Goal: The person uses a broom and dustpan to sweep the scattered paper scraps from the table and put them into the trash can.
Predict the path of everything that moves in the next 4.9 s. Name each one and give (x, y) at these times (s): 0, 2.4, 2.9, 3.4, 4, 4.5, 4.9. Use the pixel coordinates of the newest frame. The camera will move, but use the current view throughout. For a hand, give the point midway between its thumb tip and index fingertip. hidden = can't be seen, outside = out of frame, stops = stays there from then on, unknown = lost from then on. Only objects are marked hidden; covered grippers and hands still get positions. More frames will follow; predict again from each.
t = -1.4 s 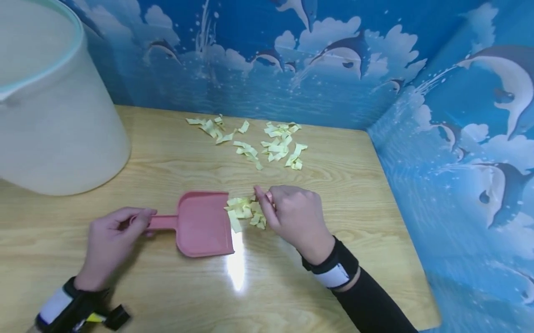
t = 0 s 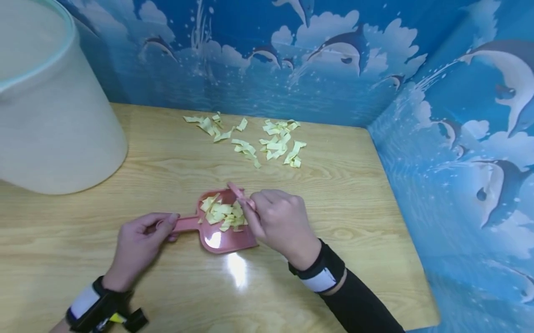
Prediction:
pink dustpan: (224, 222) hidden hidden (154, 176) (200, 209) (202, 210) (204, 216)
small pink hand broom: (239, 196) (297, 204) (308, 185) (291, 146) (282, 161) (276, 184) (305, 139)
bunch of yellow paper scraps: (283, 150) (283, 150) (283, 150) (282, 154) (278, 182) (274, 210) (274, 211)
right hand: (253, 210) (319, 204) (328, 184) (303, 152) (295, 169) (296, 188) (317, 142)

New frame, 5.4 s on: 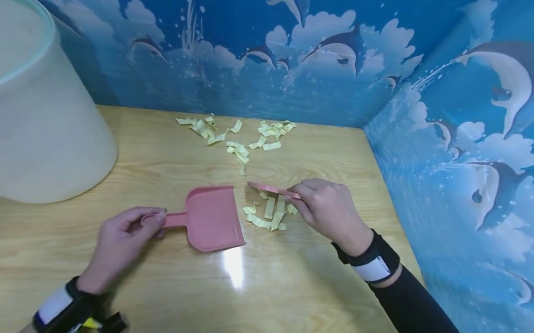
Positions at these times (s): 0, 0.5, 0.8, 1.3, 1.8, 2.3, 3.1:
small pink hand broom: (266, 189) (275, 189) (300, 192) (322, 204) (253, 208) (264, 219) (254, 203)
bunch of yellow paper scraps: (270, 214) (267, 225) (267, 225) (267, 225) (228, 215) (221, 217) (215, 220)
left hand: (162, 216) (169, 219) (168, 218) (167, 218) (173, 220) stops
right hand: (286, 195) (297, 196) (322, 192) (338, 194) (273, 206) (279, 209) (297, 194)

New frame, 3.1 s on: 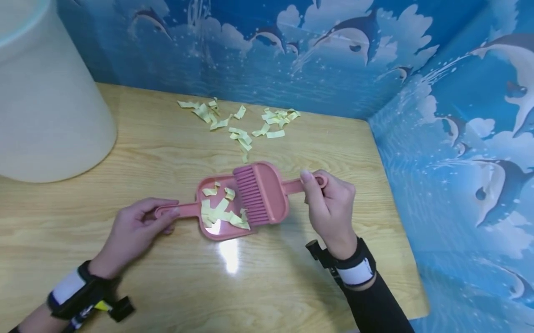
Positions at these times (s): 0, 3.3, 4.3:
pink dustpan: (224, 208) hidden (195, 197)
small pink hand broom: (262, 193) (298, 113) (271, 142)
bunch of yellow paper scraps: (277, 120) (275, 122) (257, 151)
right hand: (306, 186) (307, 119) (284, 148)

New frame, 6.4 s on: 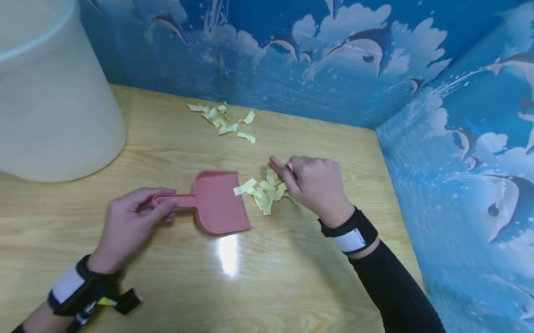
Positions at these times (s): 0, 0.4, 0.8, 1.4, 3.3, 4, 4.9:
pink dustpan: (219, 202) (223, 203) (221, 207) (222, 209) hidden hidden (129, 185)
small pink hand broom: (279, 170) (255, 180) (274, 208) (272, 197) (307, 208) (306, 208) (220, 112)
bunch of yellow paper scraps: (265, 190) (228, 209) (225, 213) (225, 211) hidden hidden hidden
left hand: (173, 199) (178, 203) (173, 208) (174, 211) unknown
right hand: (291, 172) (277, 185) (286, 203) (290, 197) (339, 206) (335, 207) (232, 118)

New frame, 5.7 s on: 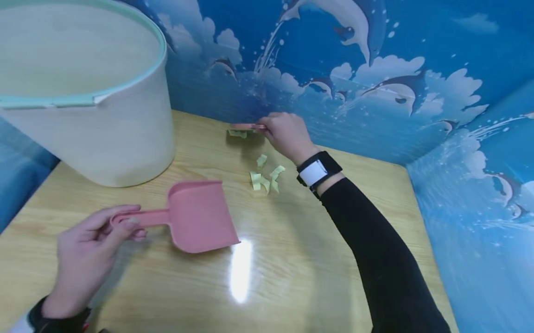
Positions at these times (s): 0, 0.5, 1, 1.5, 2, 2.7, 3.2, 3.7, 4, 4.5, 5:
pink dustpan: (200, 216) (202, 213) (203, 216) (210, 210) (212, 207) (229, 208) (236, 209) stops
small pink hand broom: (244, 128) (262, 173) (280, 141) (281, 186) (262, 179) (314, 202) (258, 190) (283, 193) (270, 196) (272, 192) (268, 191)
bunch of yellow paper scraps: (264, 178) (266, 184) (269, 177) (264, 198) (263, 199) (270, 201) (254, 207) (245, 208) (244, 210) stops
left hand: (131, 213) (139, 209) (141, 212) (156, 204) (163, 203) (184, 203) (192, 206) stops
right hand: (256, 130) (277, 177) (292, 144) (297, 190) (278, 183) (324, 190) (263, 190) (292, 185) (278, 189) (288, 183) (293, 174)

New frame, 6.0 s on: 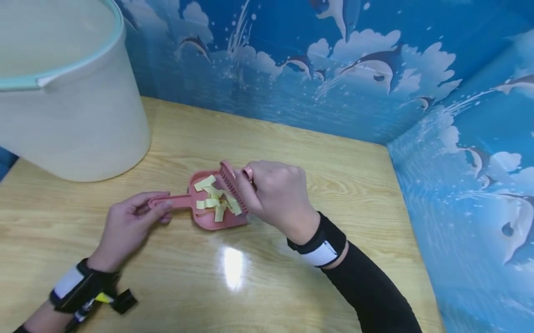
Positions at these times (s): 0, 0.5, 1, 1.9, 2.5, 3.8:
pink dustpan: (215, 200) (213, 199) (210, 204) (203, 195) (206, 203) hidden
small pink hand broom: (234, 188) (273, 169) (257, 191) (290, 181) (221, 184) (315, 211)
bunch of yellow paper scraps: (215, 198) (210, 196) (209, 202) (198, 194) (203, 201) hidden
left hand: (167, 200) (155, 199) (160, 205) (142, 197) (153, 203) unknown
right hand: (248, 181) (300, 166) (268, 176) (313, 172) (238, 173) (343, 202)

